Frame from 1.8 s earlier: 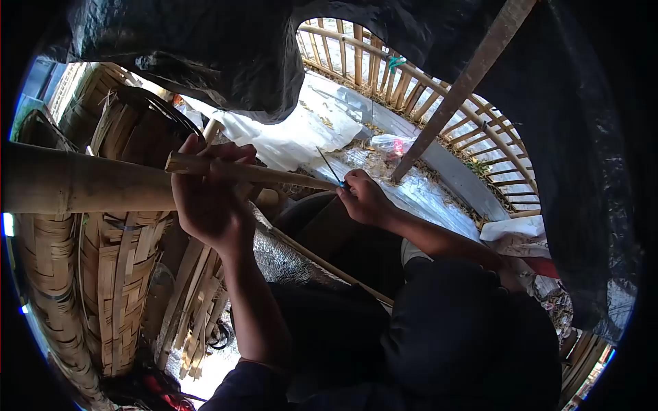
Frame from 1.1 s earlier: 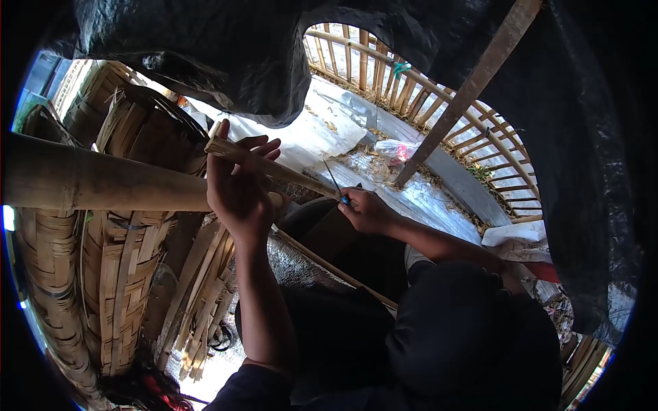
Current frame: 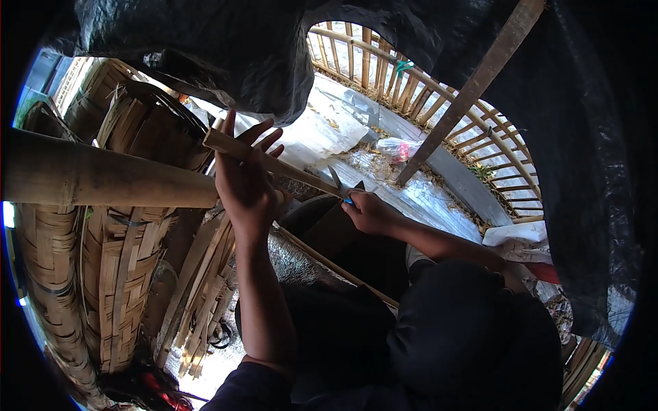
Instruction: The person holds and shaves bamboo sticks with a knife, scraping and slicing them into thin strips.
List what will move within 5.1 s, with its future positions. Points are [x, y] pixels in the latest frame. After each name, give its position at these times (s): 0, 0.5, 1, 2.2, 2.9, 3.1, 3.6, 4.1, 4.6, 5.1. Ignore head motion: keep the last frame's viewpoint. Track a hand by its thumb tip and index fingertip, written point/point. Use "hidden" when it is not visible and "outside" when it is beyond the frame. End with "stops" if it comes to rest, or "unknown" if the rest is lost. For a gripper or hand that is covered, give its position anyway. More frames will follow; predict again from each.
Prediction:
flat bamboo stick: [277, 166] [281, 161] [282, 165] [295, 200] [294, 203] [293, 204] [289, 201] [297, 200] [288, 198] [287, 197]
blue-handled knife: [342, 190] [345, 190] [350, 185] [362, 187] [326, 192] [326, 194] [345, 192] [336, 189] [351, 193] [337, 189]
left hand: [257, 146]/[234, 113] [268, 149]/[234, 114] [266, 149]/[240, 122] [204, 189]/[244, 163] [208, 198]/[239, 208] [205, 197]/[240, 210] [197, 192]/[235, 204] [204, 193]/[240, 208] [194, 186]/[226, 202] unknown
right hand: [345, 207]/[348, 203] [346, 205]/[351, 204] [351, 199]/[359, 201] [360, 199]/[363, 207] [345, 202]/[350, 203] [342, 205]/[350, 202] [355, 202]/[363, 204] [348, 200]/[354, 203] [355, 202]/[361, 203] [347, 204]/[351, 206]

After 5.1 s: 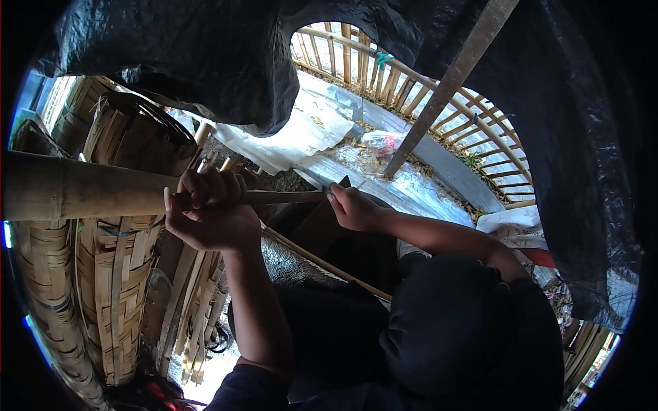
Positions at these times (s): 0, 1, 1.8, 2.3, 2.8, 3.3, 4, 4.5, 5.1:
flat bamboo stick: [261, 197] [260, 195] [264, 199] [271, 196] [273, 198] [261, 197] [265, 187] [287, 183] [271, 191]
blue-handled knife: [320, 186] [332, 188] [331, 191] [351, 192] [349, 192] [345, 192] [317, 178] [322, 174] [327, 182]
right hand: [330, 200]/[335, 202] [339, 193]/[344, 194] [341, 203]/[344, 204] [356, 194]/[362, 196] [351, 194]/[357, 197] [353, 195]/[359, 197] [326, 189]/[337, 192] [333, 185]/[342, 190] [338, 194]/[344, 195]

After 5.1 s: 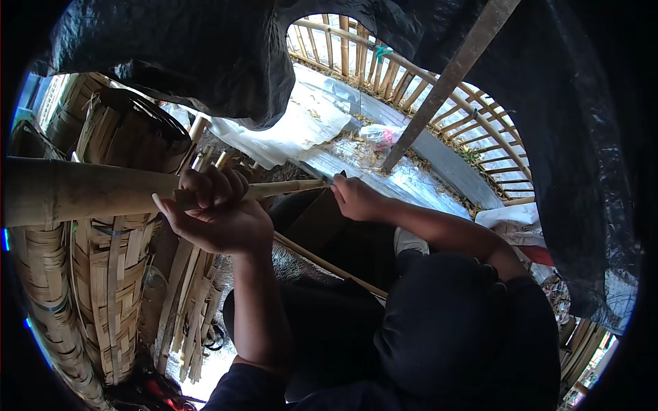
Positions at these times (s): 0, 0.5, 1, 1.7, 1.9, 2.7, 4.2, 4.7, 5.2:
flat bamboo stick: [262, 190] [265, 189] [258, 189] [265, 185] [276, 195] [278, 202] [268, 191] [274, 188] [266, 190]
blue-handled knife: [323, 178] [346, 180] [329, 166] [310, 179] [338, 191] [339, 154] [298, 183] [299, 180] [307, 177]
left hand: [156, 198]/[205, 205] [166, 223]/[217, 203] [157, 220]/[205, 196] [172, 197]/[223, 184] [177, 203]/[237, 190] [154, 242]/[217, 229] [173, 236]/[215, 201] [186, 237]/[227, 195] [172, 229]/[220, 203]
right hand: [334, 190]/[340, 191] [354, 185]/[362, 186] [335, 173]/[343, 175] [323, 192]/[329, 193] [346, 194]/[354, 198] [339, 161]/[352, 168] [309, 195]/[318, 194] [314, 189]/[320, 190] [317, 191]/[324, 191]

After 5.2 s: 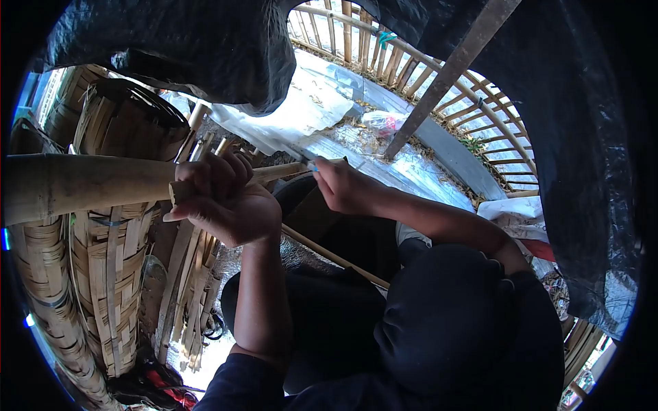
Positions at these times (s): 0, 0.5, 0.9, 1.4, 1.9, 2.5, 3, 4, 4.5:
flat bamboo stick: [260, 176] [256, 174] [252, 173] [250, 171] [245, 170] [261, 168] [262, 167] [250, 167] [253, 166]
blue-handled knife: [306, 162] [329, 160] [329, 160] [337, 158] [309, 162] [305, 156] [315, 156] [317, 162] [328, 163]
left hand: [161, 219]/[212, 190] [158, 215]/[206, 192] [150, 208]/[198, 191] [148, 206]/[193, 190] [138, 201]/[177, 180] [157, 210]/[206, 178] [158, 208]/[210, 181] [140, 199]/[184, 178] [148, 206]/[197, 184]
right hand: [317, 177]/[324, 177] [336, 172]/[342, 175] [337, 173]/[342, 173] [342, 168]/[348, 168] [317, 172]/[324, 173] [317, 169]/[323, 170] [325, 167]/[331, 170] [327, 174]/[333, 175] [339, 174]/[347, 177]

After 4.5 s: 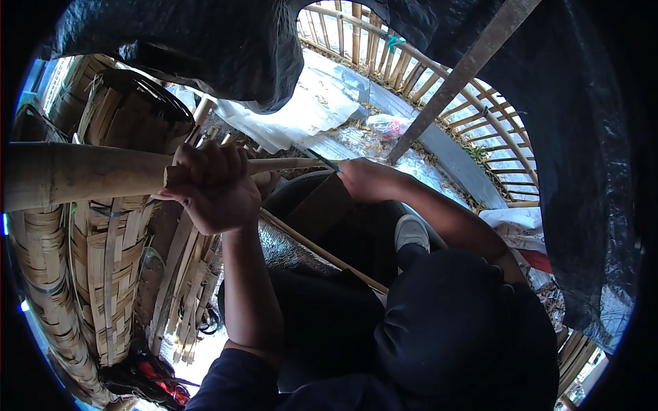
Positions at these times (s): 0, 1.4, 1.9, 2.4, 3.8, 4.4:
blue-handled knife: [331, 164] [317, 164] [305, 168] [311, 157] [305, 167] [308, 160]
left hand: [152, 199]/[201, 180] [158, 207]/[198, 185] [149, 201]/[194, 182] [171, 207]/[221, 170] [145, 179]/[190, 174] [157, 194]/[209, 181]
right hand: [341, 176]/[349, 180] [326, 177]/[329, 175] [311, 184]/[317, 181] [321, 175]/[325, 172] [314, 176]/[320, 176] [314, 180]/[321, 178]

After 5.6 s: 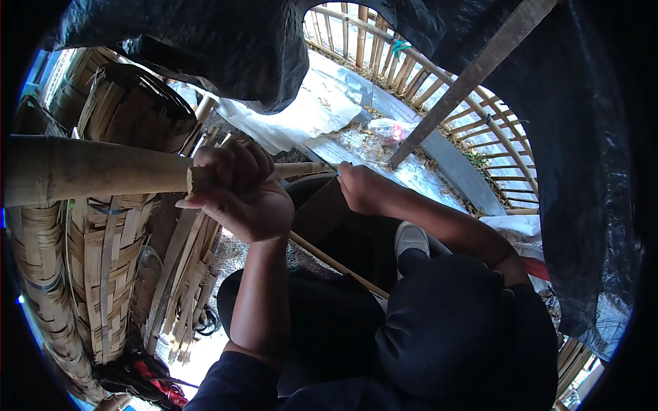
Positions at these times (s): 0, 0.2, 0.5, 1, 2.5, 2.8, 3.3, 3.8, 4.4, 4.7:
flat bamboo stick: [280, 171] [291, 172] [280, 172] [256, 174] [268, 171] [274, 172] [269, 165] [282, 161] [292, 167] [289, 166]
blue-handled knife: [331, 167] [332, 165] [324, 167] [314, 176] [328, 169] [342, 166] [328, 162] [316, 167] [324, 160] [307, 161]
left hand: [177, 206]/[229, 175] [191, 214]/[246, 181] [173, 211]/[227, 184] [143, 194]/[185, 184] [161, 201]/[213, 184] [170, 207]/[222, 185] [172, 179]/[210, 156] [180, 161]/[217, 154] [196, 175]/[232, 166] [184, 172]/[229, 171]
right hand: [340, 179]/[347, 178] [339, 183]/[344, 184] [333, 182]/[340, 184] [321, 187]/[326, 181] [333, 181]/[340, 181] [348, 182]/[356, 182] [335, 176]/[341, 177] [324, 178]/[331, 176] [332, 173]/[337, 176] [322, 173]/[331, 176]

